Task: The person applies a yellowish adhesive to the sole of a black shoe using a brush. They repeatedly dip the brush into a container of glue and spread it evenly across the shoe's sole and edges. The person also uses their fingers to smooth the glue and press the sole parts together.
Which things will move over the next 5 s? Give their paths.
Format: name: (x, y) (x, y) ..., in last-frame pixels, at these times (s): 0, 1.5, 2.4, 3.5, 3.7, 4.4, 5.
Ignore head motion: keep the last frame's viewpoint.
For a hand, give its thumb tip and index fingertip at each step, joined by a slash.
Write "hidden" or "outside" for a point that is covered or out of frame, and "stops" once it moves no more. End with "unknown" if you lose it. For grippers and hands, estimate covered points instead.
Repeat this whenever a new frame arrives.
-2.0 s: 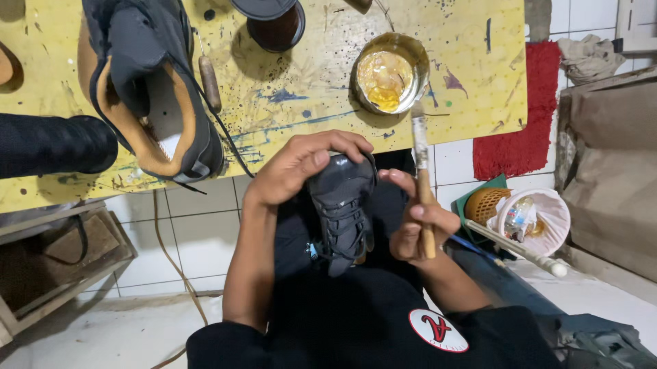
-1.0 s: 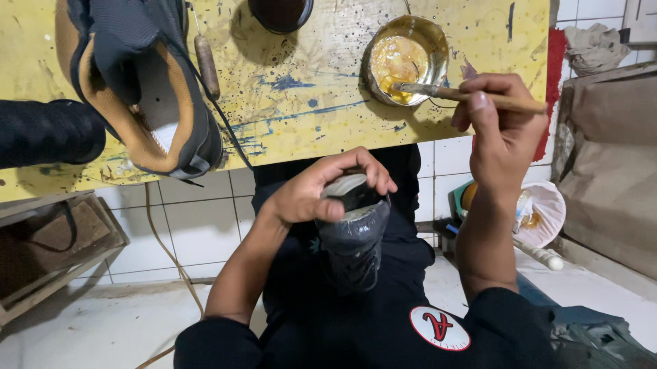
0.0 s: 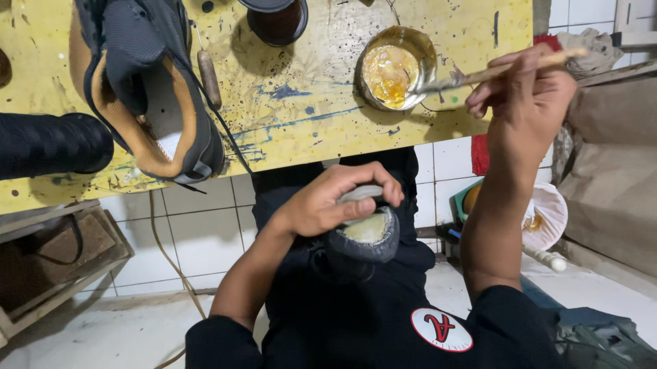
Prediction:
black shoe with loose sole: (361, 234) (346, 213) (320, 247) (322, 271) (322, 270) (319, 264) (318, 265)
wooden-handled glue brush: (497, 73) (398, 190) (435, 229) (479, 81) (515, 80) (537, 91) (383, 233)
left hand: (372, 204)/(390, 201) (297, 166)/(370, 167) (296, 198)/(354, 182) (322, 215)/(359, 231) (321, 211)/(359, 230) (314, 204)/(356, 219) (315, 193)/(338, 209)
right hand: (528, 54)/(494, 66) (409, 197)/(399, 188) (464, 248)/(456, 236) (489, 70)/(481, 74) (531, 66)/(529, 72) (577, 111)/(555, 109) (381, 243)/(380, 241)

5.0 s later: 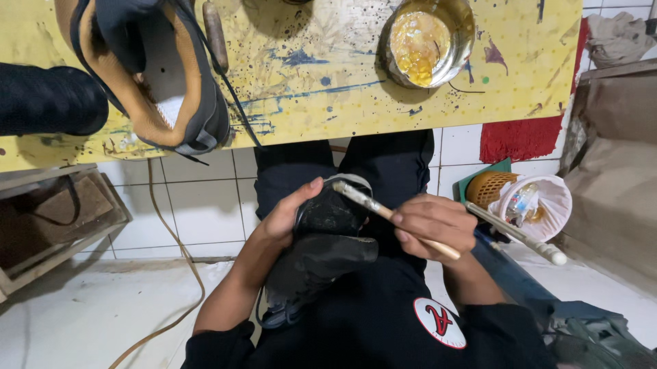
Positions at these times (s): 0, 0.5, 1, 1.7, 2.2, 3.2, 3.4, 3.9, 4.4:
black shoe with loose sole: (322, 246) (322, 239) (324, 236) (321, 231) stops
wooden-handled glue brush: (395, 218) (394, 223) (395, 226) (400, 220) (395, 226) (396, 213) (382, 206) (393, 218) (385, 208)
left hand: (324, 171)/(346, 189) (323, 166)/(342, 189) (320, 167)/(337, 185) (318, 163)/(333, 179) (316, 164)/(332, 182) (314, 160)/(331, 178) (316, 158)/(331, 175) (313, 162)/(329, 175) (309, 164)/(329, 176)
right hand: (392, 229)/(392, 226) (385, 234)/(391, 229) (385, 243)/(389, 236) (394, 227)/(399, 223) (394, 233)/(397, 228) (393, 225)/(394, 223) (378, 218)/(379, 213) (389, 225)/(392, 220) (388, 209)/(384, 206)

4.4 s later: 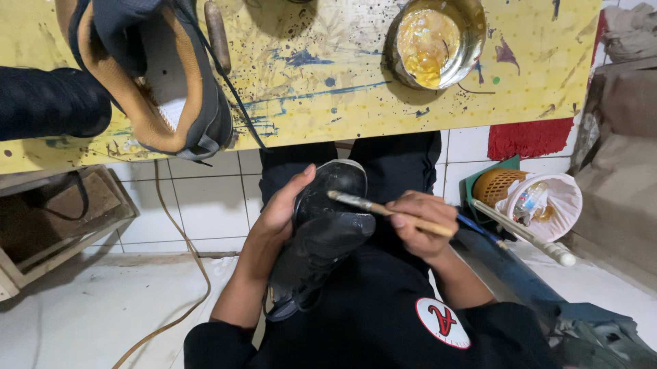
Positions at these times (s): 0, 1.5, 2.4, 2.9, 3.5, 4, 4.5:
black shoe with loose sole: (323, 232) (327, 248) (321, 238) (323, 235) stops
wooden-handled glue brush: (390, 213) (498, 93) (566, 120) (521, 134) (386, 198) (377, 202) (371, 208)
left hand: (313, 167)/(334, 179) (317, 186)/(339, 182) (304, 174)/(304, 188) (309, 172)/(311, 182) (317, 170)/(321, 183) stops
right hand: (393, 215)/(389, 211) (500, 83)/(494, 81) (608, 104)/(580, 113) (557, 125)/(530, 131) (390, 206)/(386, 194) (381, 212)/(379, 202) (373, 214)/(371, 210)

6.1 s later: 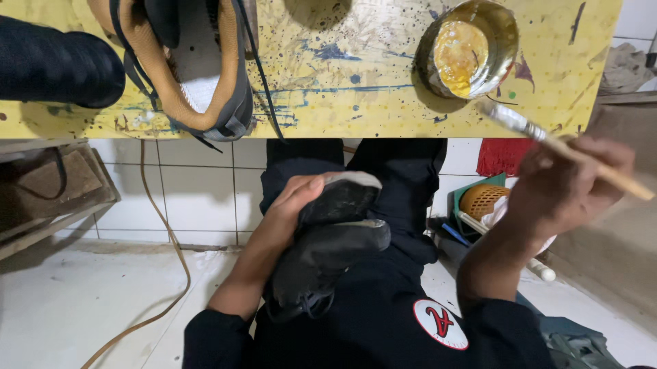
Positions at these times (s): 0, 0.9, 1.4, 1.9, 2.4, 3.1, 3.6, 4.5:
black shoe with loose sole: (328, 242) (328, 246) (326, 233) (326, 232) (327, 230) (324, 229) (329, 224) (342, 206)
wooden-handled glue brush: (567, 151) (622, 113) (460, 214) (411, 228) (407, 225) (445, 208) (567, 79) (589, 110)
left hand: (325, 179)/(355, 180) (307, 191)/(349, 174) (309, 173)/(343, 167) (300, 175)/(330, 167) (305, 175)/(335, 167) (300, 174)/(334, 163) (316, 162)/(350, 155) (322, 122)/(351, 117)
right hand: (575, 157)/(581, 150) outside/(646, 123) (467, 218)/(467, 209) (404, 235)/(405, 229) (401, 235)/(405, 230) (459, 211)/(451, 204) (574, 66)/(554, 75) (618, 90)/(593, 99)

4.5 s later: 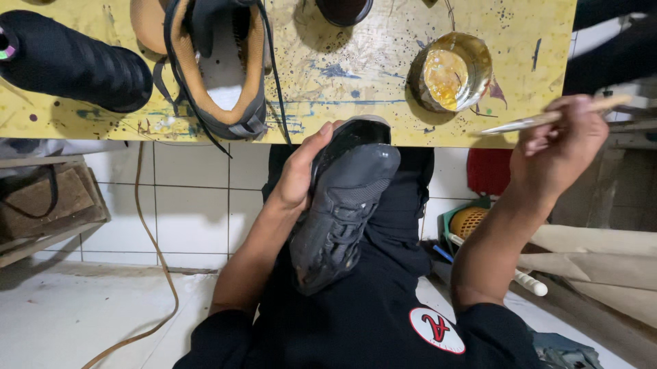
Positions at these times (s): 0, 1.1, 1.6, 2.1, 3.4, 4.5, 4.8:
black shoe with loose sole: (344, 203) (371, 198) (367, 203) (363, 212) (364, 218) (367, 216) (361, 216)
wooden-handled glue brush: (552, 117) (483, 216) (540, 187) (524, 169) (509, 180) (528, 177) (506, 178)
left hand: (328, 126)/(352, 123) (352, 138)/(372, 122) (344, 135)/(371, 128) (339, 142)/(362, 134) (345, 145)/(374, 143) (350, 145)/(381, 147) (342, 146)/(374, 142)
right hand: (572, 99)/(554, 107) (493, 226)/(495, 210) (562, 191)/(545, 178) (552, 167)/(529, 163) (540, 175)/(523, 170) (550, 173)/(533, 174) (529, 167)/(510, 169)

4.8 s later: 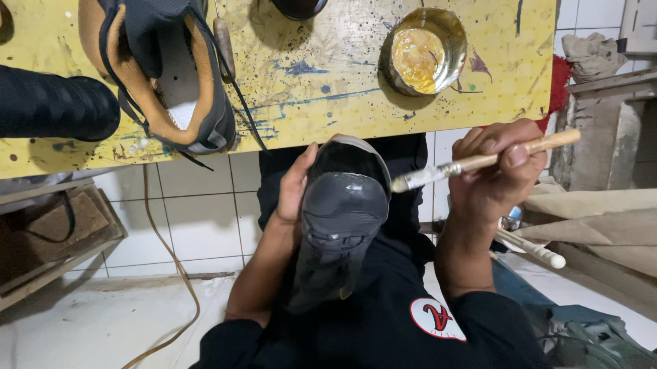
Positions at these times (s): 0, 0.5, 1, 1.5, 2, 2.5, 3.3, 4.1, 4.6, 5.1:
black shoe with loose sole: (343, 215) (333, 224) (328, 226) (331, 226) (324, 227) (331, 230) (332, 229) (334, 228) (343, 233) (343, 224)
wooden-handled glue brush: (485, 161) (480, 79) (511, 62) (503, 62) (546, 78) (438, 173) (434, 171) (447, 168) (501, 71) (488, 80)
left hand: (314, 146)/(348, 137) (304, 154)/(328, 150) (306, 143)/(328, 138) (309, 150)/(330, 143) (304, 159)/(323, 150) (306, 162)/(322, 151) (305, 166)/(318, 151) (304, 170)/(314, 153) (313, 169)/(347, 160) (305, 178)/(331, 154)
right hand: (506, 147)/(489, 151) (490, 68)/(482, 71) (531, 51)/(510, 60) (514, 48)/(501, 53) (571, 69)/(557, 77) (466, 157)/(444, 158) (457, 157)/(439, 159) (461, 156)/(444, 161) (503, 67)/(506, 70) (461, 96)/(525, 45)

